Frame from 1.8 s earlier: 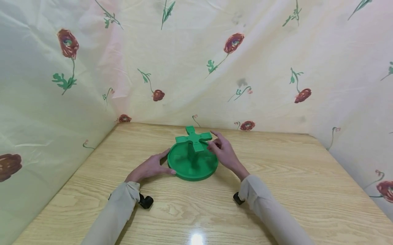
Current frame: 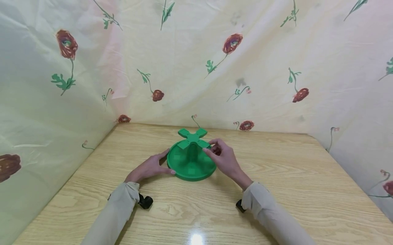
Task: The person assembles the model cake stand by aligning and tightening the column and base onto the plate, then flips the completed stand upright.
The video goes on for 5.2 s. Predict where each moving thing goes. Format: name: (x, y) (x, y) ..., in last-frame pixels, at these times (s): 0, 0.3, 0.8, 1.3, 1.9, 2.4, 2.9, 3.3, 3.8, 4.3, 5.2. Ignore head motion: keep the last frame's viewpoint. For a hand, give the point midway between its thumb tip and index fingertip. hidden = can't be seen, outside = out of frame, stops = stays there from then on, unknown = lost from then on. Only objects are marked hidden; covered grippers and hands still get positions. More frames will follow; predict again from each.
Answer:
right hand: (212, 148) (211, 149) (207, 151) (216, 140) (212, 136) (213, 141) (213, 146) (210, 150) (212, 147) (214, 136) (215, 141)

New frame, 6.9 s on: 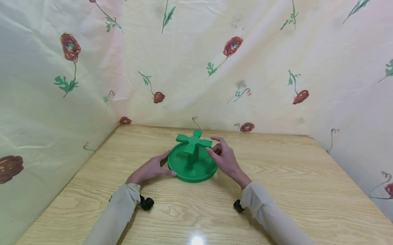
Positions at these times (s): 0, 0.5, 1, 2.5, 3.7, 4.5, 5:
green cross-shaped base: (194, 140) (194, 141) (194, 140) (194, 140) (193, 140) (197, 124) (201, 117)
round green plate with column: (193, 163) (193, 163) (193, 163) (193, 162) (193, 162) (198, 151) (204, 140)
right hand: (215, 144) (214, 147) (213, 150) (228, 156) (220, 161) (227, 149) (234, 137)

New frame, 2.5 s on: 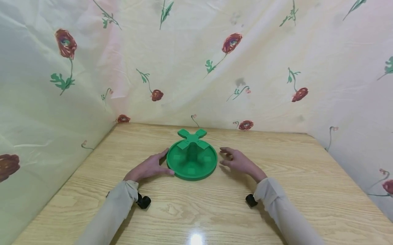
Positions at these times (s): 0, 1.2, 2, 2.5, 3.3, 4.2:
green cross-shaped base: (193, 138) (192, 138) (196, 122) (200, 115) hidden (203, 175)
round green plate with column: (192, 161) (192, 160) (197, 149) (202, 138) (208, 147) (205, 150)
left hand: (178, 159) (179, 159) (180, 148) (185, 138) (188, 140) (186, 145)
right hand: (226, 154) (219, 159) (226, 148) (233, 136) (239, 141) (236, 148)

